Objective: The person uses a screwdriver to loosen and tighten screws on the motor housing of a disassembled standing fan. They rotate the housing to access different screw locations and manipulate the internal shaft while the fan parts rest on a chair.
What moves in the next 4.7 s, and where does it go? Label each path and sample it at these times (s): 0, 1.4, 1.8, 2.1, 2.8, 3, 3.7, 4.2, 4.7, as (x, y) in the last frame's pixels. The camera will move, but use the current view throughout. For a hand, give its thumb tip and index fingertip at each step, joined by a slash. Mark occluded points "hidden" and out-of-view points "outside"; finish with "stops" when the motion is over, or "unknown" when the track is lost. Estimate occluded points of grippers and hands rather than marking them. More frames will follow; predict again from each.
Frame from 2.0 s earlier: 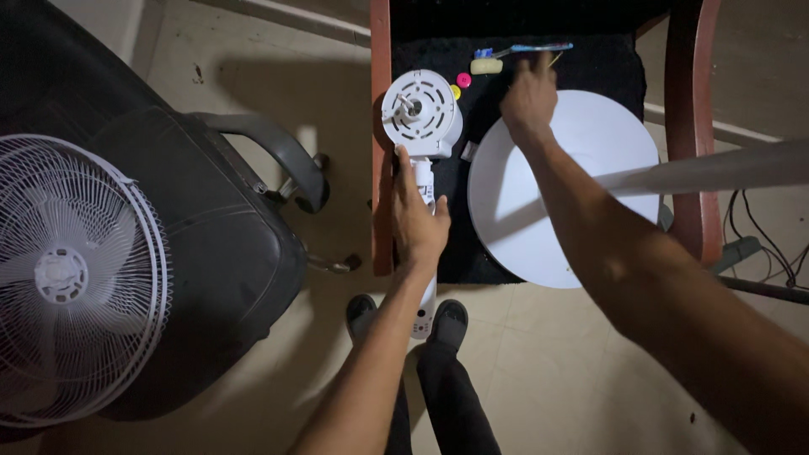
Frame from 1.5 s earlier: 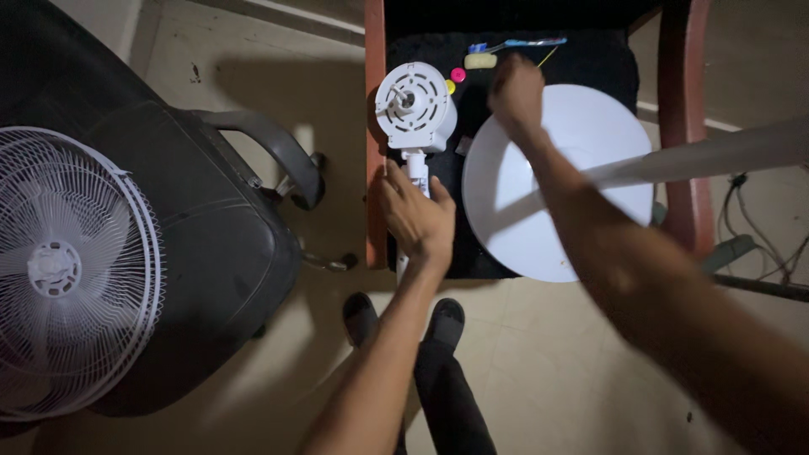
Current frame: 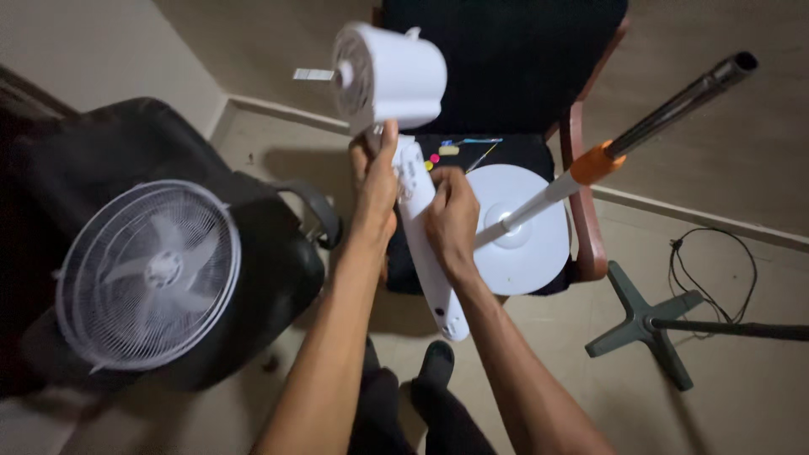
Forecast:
white fan motor housing with control column: (408, 171) (380, 201) (401, 241) (427, 231) (443, 268) (449, 270) (459, 289) (531, 305) (648, 324)
left hand: (389, 125)/(378, 123) (266, 128)/(379, 129) (283, 151)/(407, 165) (348, 126)/(434, 129) (423, 174)/(444, 147) (461, 183)/(439, 146) (503, 226)/(432, 177) (573, 239)/(511, 191) (677, 244)/(635, 217)
right hand: (445, 177)/(433, 175) (451, 196)/(445, 185) (459, 220)/(443, 185) (447, 184)/(438, 161) (463, 197)/(461, 180) (490, 198)/(487, 181) (522, 237)/(506, 219) (602, 264)/(581, 244) (734, 274)/(700, 250)

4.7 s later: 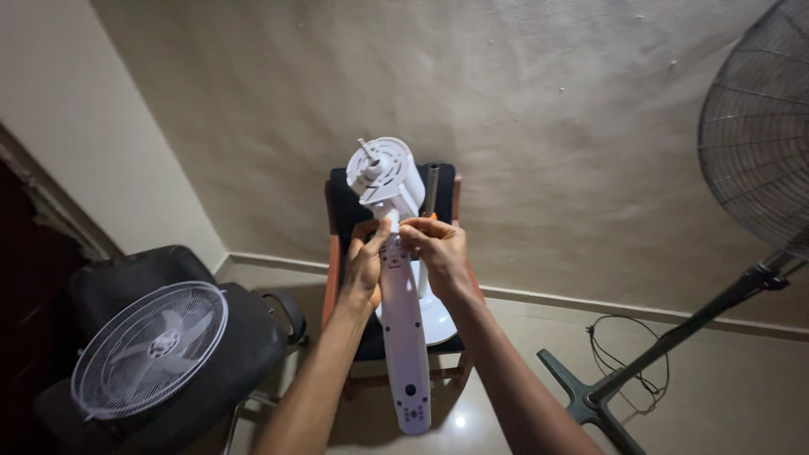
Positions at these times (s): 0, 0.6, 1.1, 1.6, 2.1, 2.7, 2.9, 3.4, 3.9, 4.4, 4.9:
white fan motor housing with control column: (396, 263) (400, 271) (399, 274) (396, 304) (386, 318) (409, 314) (413, 311) (406, 315) (399, 317) (380, 314) (374, 318)
left hand: (383, 222)/(385, 223) (386, 231)/(383, 230) (393, 232)/(375, 232) (369, 257)/(371, 263) (348, 287)/(364, 287) (372, 285)/(381, 283) (371, 277)/(367, 293) (374, 247)/(330, 247) (372, 261)/(335, 242) (367, 290)/(341, 271) (360, 305)/(349, 295)
right hand: (404, 228)/(400, 226) (410, 237)/(407, 236) (408, 238)/(402, 243) (401, 259)/(397, 262) (387, 287)/(386, 276) (413, 282)/(408, 288) (415, 285)/(410, 288) (412, 288)/(408, 289) (401, 291)/(399, 292) (379, 292)/(378, 290) (370, 293)/(371, 293)

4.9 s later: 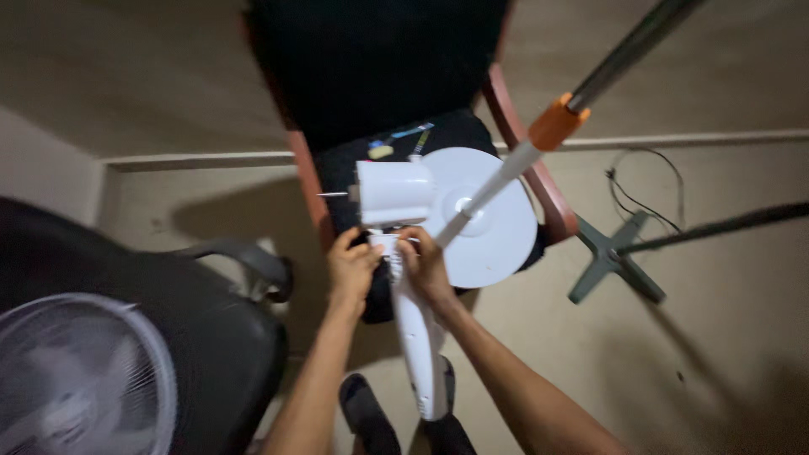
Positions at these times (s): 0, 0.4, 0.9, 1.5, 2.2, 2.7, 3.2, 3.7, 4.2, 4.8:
white fan motor housing with control column: (403, 269) (404, 261) (405, 262) (405, 260) (403, 262) (404, 254) (402, 249) (401, 251) (400, 255) (396, 256)
left hand: (381, 247)/(361, 228) (385, 244)/(371, 224) (388, 245)/(374, 227) (394, 238)/(380, 221) (392, 243)/(382, 230) (385, 242)/(383, 231) (390, 266)/(384, 257) (384, 254)/(377, 231) (384, 255)/(380, 240) (381, 249)/(380, 236)

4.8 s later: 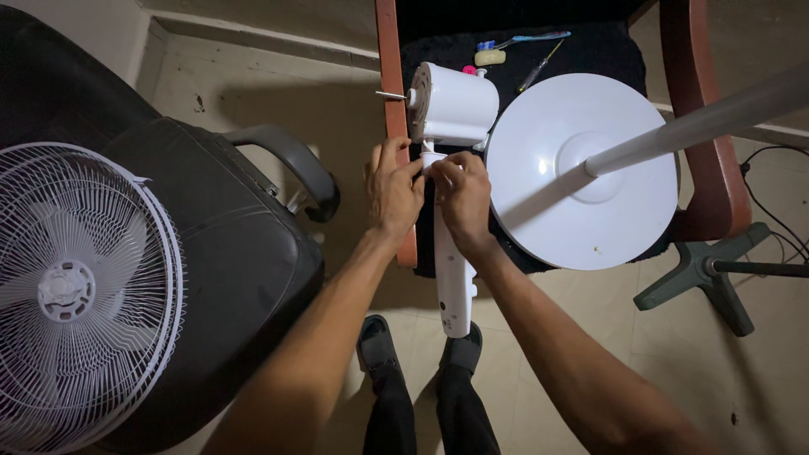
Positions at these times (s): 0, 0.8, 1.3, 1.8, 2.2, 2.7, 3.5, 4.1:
right hand: (435, 171)/(436, 166) (433, 174)/(435, 167) (426, 173)/(431, 171) (426, 176)/(431, 170) (421, 176)/(431, 175) (423, 184)/(421, 173) (424, 179)/(422, 174) (419, 175)/(424, 170)

